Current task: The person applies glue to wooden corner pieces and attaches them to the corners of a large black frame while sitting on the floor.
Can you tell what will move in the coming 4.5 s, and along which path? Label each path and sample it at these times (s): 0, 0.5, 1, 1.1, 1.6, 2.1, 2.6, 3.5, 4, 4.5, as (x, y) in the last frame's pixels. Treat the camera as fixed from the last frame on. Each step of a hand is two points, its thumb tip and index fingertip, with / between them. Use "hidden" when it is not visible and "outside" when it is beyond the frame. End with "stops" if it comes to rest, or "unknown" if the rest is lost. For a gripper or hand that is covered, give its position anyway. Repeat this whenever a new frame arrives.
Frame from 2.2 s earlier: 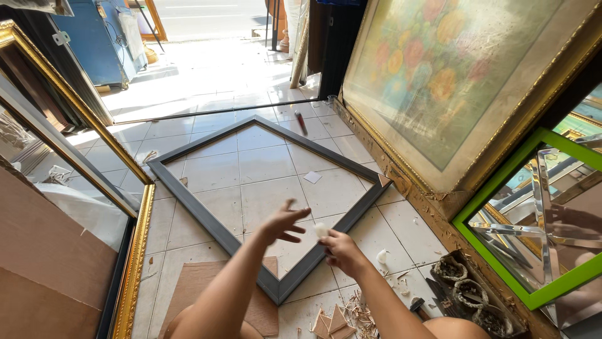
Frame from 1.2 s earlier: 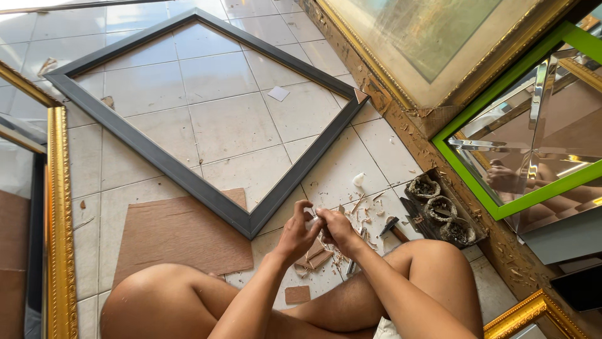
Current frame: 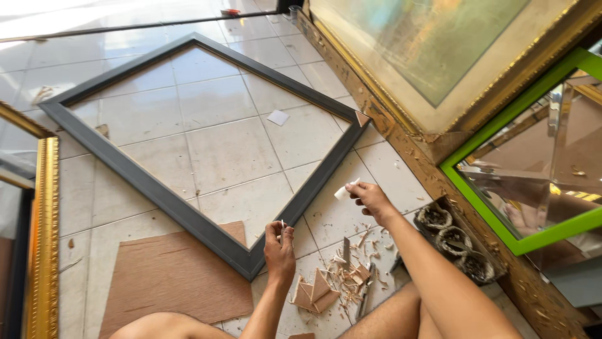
small white glue bottle with nozzle: (281, 232) (272, 235) (251, 214) (247, 213) (282, 228) (265, 237) (381, 236) (436, 255) (441, 253) (443, 250)
used whitish glue bottle: (344, 191) (313, 172) hidden hidden hidden hidden hidden hidden hidden hidden
thin metal blade: (346, 250) (346, 250) (346, 250) (346, 250) (342, 235) (316, 212) (423, 217) (457, 241) (458, 245) (454, 246)
left hand: (292, 233)/(290, 234) (278, 234)/(278, 235) (260, 212)/(259, 210) (257, 212)/(255, 208) (290, 233)/(285, 224) (277, 231)/(274, 227) (390, 241)/(389, 231) (442, 260)/(439, 256) (445, 260)/(441, 256) (446, 258)/(444, 254)
right hand: (348, 191)/(351, 196) (317, 167)/(316, 173) (287, 153)/(287, 149) (279, 169)/(280, 166) (335, 251)/(348, 243) (327, 231)/(325, 229) (423, 234)/(425, 236) (455, 261)/(456, 260) (457, 263)/(457, 254) (453, 261)/(449, 252)

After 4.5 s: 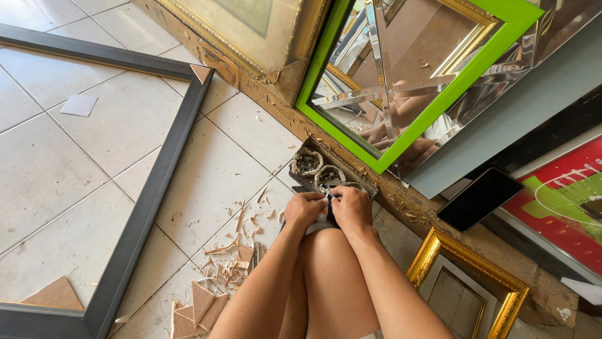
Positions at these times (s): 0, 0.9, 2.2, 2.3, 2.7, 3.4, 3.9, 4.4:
small white glue bottle with nozzle: (324, 198) (323, 195) (191, 234) (160, 259) (140, 296) (152, 290) (148, 281) (172, 285)
left hand: (327, 206)/(326, 200) (323, 200)/(323, 197) (195, 241)/(194, 231) (170, 268)/(168, 255) (145, 308)/(152, 293) (166, 292)/(166, 279) (163, 285)/(162, 277) (112, 332)/(106, 297)
right hand: (336, 203)/(331, 195) (331, 197)/(326, 192) (195, 225)/(198, 232) (169, 251)/(172, 260) (147, 294)/(150, 302) (157, 288)/(161, 285) (166, 279)/(172, 300) (168, 304)/(174, 289)

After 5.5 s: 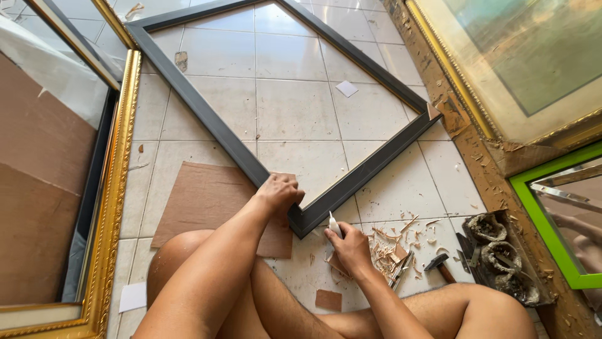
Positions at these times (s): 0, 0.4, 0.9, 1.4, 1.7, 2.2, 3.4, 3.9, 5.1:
small white glue bottle with nozzle: (334, 227) (318, 228) (315, 225) (319, 235) (320, 227) (314, 227) (293, 229) (298, 235) (324, 221)
left hand: (287, 230)/(298, 209) (275, 214)/(283, 197) (285, 218)/(278, 200) (287, 222)/(279, 198) (287, 222)/(279, 197) (287, 222)/(277, 194) (276, 206)/(276, 197) (275, 205)/(277, 197) (286, 204)/(278, 193)
right hand: (327, 236)/(330, 237) (313, 233)/(316, 236) (310, 232)/(316, 235) (313, 242)/(319, 249) (314, 234)/(322, 242) (308, 240)/(317, 247) (291, 237)/(301, 245) (295, 239)/(304, 249) (318, 229)/(321, 237)

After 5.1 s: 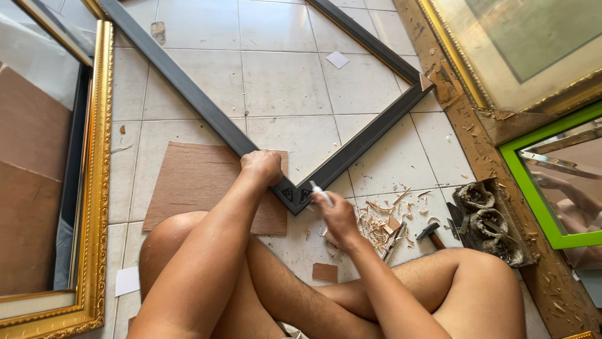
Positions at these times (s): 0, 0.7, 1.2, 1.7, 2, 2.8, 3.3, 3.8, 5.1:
small white glue bottle with nozzle: (322, 195) (371, 189) stops
triangular plywood corner piece: (349, 229) (349, 229) (349, 229) (295, 196) (298, 196) stops
plywood offcut: hidden (355, 250) (355, 250) (355, 250) (355, 250) (355, 250) (355, 250) (349, 250) (311, 207)
left hand: (282, 180)/(274, 170) (287, 193)/(283, 188) (283, 191)/(277, 186) (281, 187)/(278, 183) (287, 194)/(282, 187) (288, 198)/(281, 185) (292, 199)/(282, 186) (309, 205)/(279, 176) (289, 185)/(278, 173)
right hand: (316, 203)/(319, 211) (373, 206)/(381, 196) (341, 219)/(341, 211) (310, 196)/(309, 191) (311, 196)/(311, 194) (310, 197)/(309, 196) (335, 218)/(339, 214) (339, 257)/(345, 249) (314, 196)/(321, 199)

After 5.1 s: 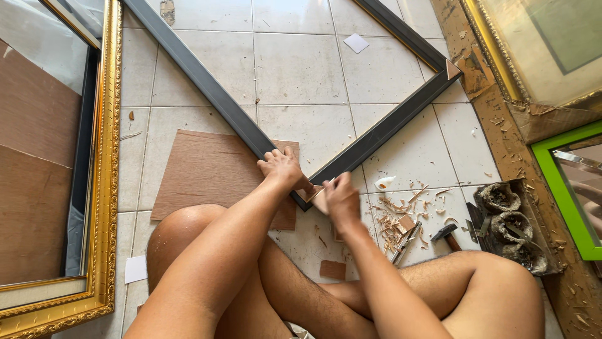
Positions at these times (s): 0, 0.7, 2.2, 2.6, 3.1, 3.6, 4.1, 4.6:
large black picture frame: (285, 58) (285, 58) (285, 58) (285, 58) (285, 58) (285, 58) (285, 58) (291, 34)
triangular plywood corner piece: (309, 194) (309, 194) (309, 194) (309, 194) (309, 194) (309, 194) (309, 194) (327, 180)
plywood offcut: (322, 201) (333, 173) hidden hidden hidden hidden hidden hidden
left hand: (299, 175)/(288, 162) (293, 173)/(288, 163) (278, 142)/(241, 141) (281, 138)/(255, 158) (255, 124)/(255, 148) (254, 124)/(256, 142) (254, 127)/(258, 145) (228, 66)/(230, 83)
right hand: (325, 187)/(332, 191) (344, 187)/(336, 177) (341, 220)/(338, 216) (320, 186)/(324, 199) (356, 178)/(334, 185) (332, 174)/(324, 190) (346, 178)/(328, 192) (334, 167)/(345, 169)

